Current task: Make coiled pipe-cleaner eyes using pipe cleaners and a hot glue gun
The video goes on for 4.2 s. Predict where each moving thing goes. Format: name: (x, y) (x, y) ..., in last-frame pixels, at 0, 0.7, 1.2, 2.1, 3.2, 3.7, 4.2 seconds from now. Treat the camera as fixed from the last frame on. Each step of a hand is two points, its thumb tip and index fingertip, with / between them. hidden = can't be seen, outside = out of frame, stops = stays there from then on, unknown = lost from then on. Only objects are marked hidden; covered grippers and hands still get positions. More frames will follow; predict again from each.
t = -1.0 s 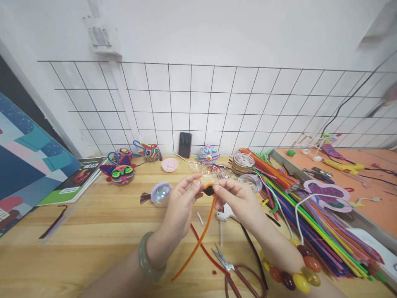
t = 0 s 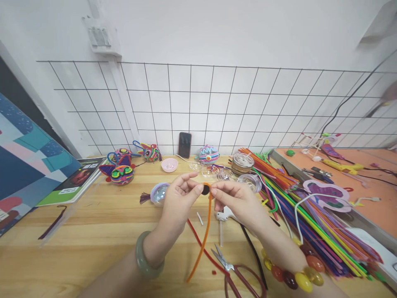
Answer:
black and orange pipe-cleaner coil: (206, 189) (206, 189) (209, 191) (204, 191) (205, 197) (203, 197) (195, 193)
orange pipe cleaner: (205, 240) (204, 236) (211, 242) (198, 238) (210, 247) (212, 248) (217, 244)
left hand: (204, 185)/(198, 174) (204, 186)/(197, 175) (207, 186)/(203, 176) (204, 186)/(198, 176) (209, 190)/(203, 180) (205, 189)/(200, 180) (198, 186)/(195, 175)
right hand: (211, 190)/(210, 195) (209, 191)/(210, 195) (211, 192)/(213, 198) (204, 196)/(205, 199) (208, 201)/(209, 206) (206, 199)/(206, 204) (231, 197)/(231, 201)

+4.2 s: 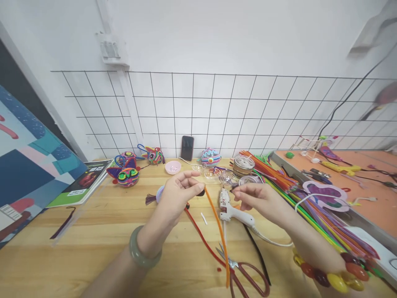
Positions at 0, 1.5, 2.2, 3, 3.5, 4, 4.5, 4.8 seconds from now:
black and orange pipe-cleaner coil: (201, 192) (198, 189) (195, 227) (199, 240) (204, 250) (202, 249) (203, 250) (200, 240)
orange pipe cleaner: (223, 238) (225, 235) (205, 268) (206, 278) (210, 281) (207, 280) (210, 280) (207, 276)
red-handled scissors: (236, 269) (226, 271) (237, 246) (225, 264) (225, 268) (223, 268) (223, 265) (218, 253)
left hand: (204, 185)/(201, 175) (201, 183)/(195, 176) (200, 220)/(197, 208) (204, 233)/(205, 218) (209, 243)/(212, 228) (209, 243)/(212, 228) (207, 244)/(213, 229) (204, 234)/(210, 221)
right hand: (235, 196)/(234, 200) (241, 272)/(231, 270) (240, 271)/(224, 247) (225, 286)/(218, 274) (225, 285)/(221, 284) (220, 282)/(220, 283) (221, 273)/(217, 283) (215, 259)/(217, 270)

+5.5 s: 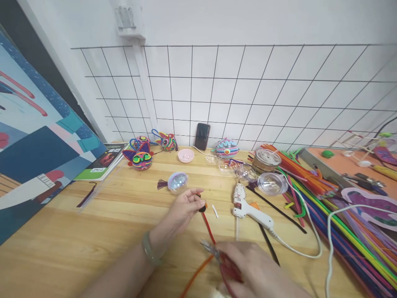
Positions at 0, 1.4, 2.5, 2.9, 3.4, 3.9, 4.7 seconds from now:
black and orange pipe-cleaner coil: (203, 208) (217, 227) (202, 208) (198, 204) stops
red-handled scissors: (222, 260) (210, 264) stops
white hot glue gun: (245, 208) (245, 208) (243, 204) (241, 204) (242, 210) (242, 222) (240, 223)
left hand: (206, 202)/(204, 191) (220, 218)/(213, 209) (204, 202)/(199, 196) (200, 198)/(196, 193) stops
right hand: (227, 282)/(217, 260) (227, 246)/(217, 227) (254, 216)/(250, 202) (255, 215)/(247, 201) (251, 219)/(241, 208) (244, 238)/(237, 234) (241, 239)/(232, 232)

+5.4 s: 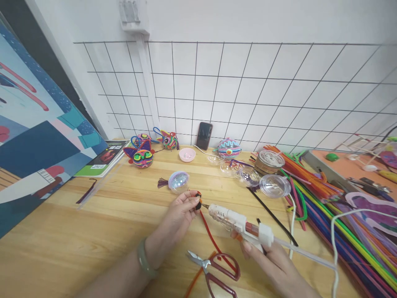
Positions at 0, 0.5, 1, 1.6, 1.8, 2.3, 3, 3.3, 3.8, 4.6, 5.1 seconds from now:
right hand: (243, 243)/(232, 233) (243, 243)/(234, 238) (244, 242)/(233, 234) (243, 244)/(241, 251) (244, 243)/(240, 248) (243, 242)/(234, 238) (243, 243)/(236, 242) (243, 242)/(245, 255) stops

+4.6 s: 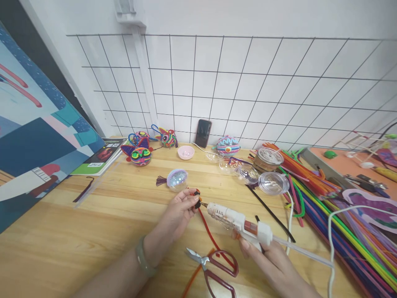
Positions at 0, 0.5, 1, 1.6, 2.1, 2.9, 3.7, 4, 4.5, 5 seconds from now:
black and orange pipe-cleaner coil: (198, 204) (198, 204) (197, 203) (199, 204) (214, 224) (222, 250) stops
white hot glue gun: (239, 223) (239, 222) (240, 224) (236, 213) stops
left hand: (199, 197)/(196, 191) (199, 197)/(196, 191) (197, 196)/(195, 190) (200, 198)/(196, 192) (217, 216)/(211, 207) (230, 245)/(227, 227) (230, 245)/(227, 227) (231, 245)/(228, 227) (231, 245)/(229, 228) (229, 245)/(227, 223)
right hand: (242, 242)/(243, 250) (242, 241)/(243, 251) (243, 243)/(240, 248) (245, 222)/(238, 206) (235, 240)/(227, 225) (231, 249)/(226, 247) stops

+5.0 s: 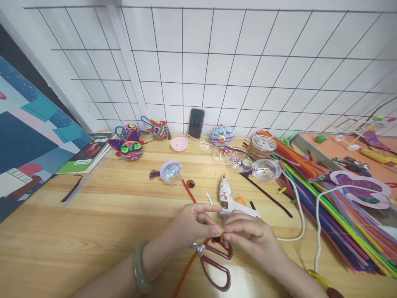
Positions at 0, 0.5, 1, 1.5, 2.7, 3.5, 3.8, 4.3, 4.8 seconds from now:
black and orange pipe-cleaner coil: (218, 238) (218, 239) (217, 238) (209, 227) (197, 210) stops
left hand: (223, 233)/(222, 211) (223, 232)/(222, 212) (223, 233)/(221, 211) (215, 221)/(213, 201) (201, 204)/(199, 185) stops
right hand: (226, 236)/(221, 237) (226, 235)/(222, 237) (226, 236)/(221, 237) (217, 224)/(214, 226) (202, 207)/(199, 209) stops

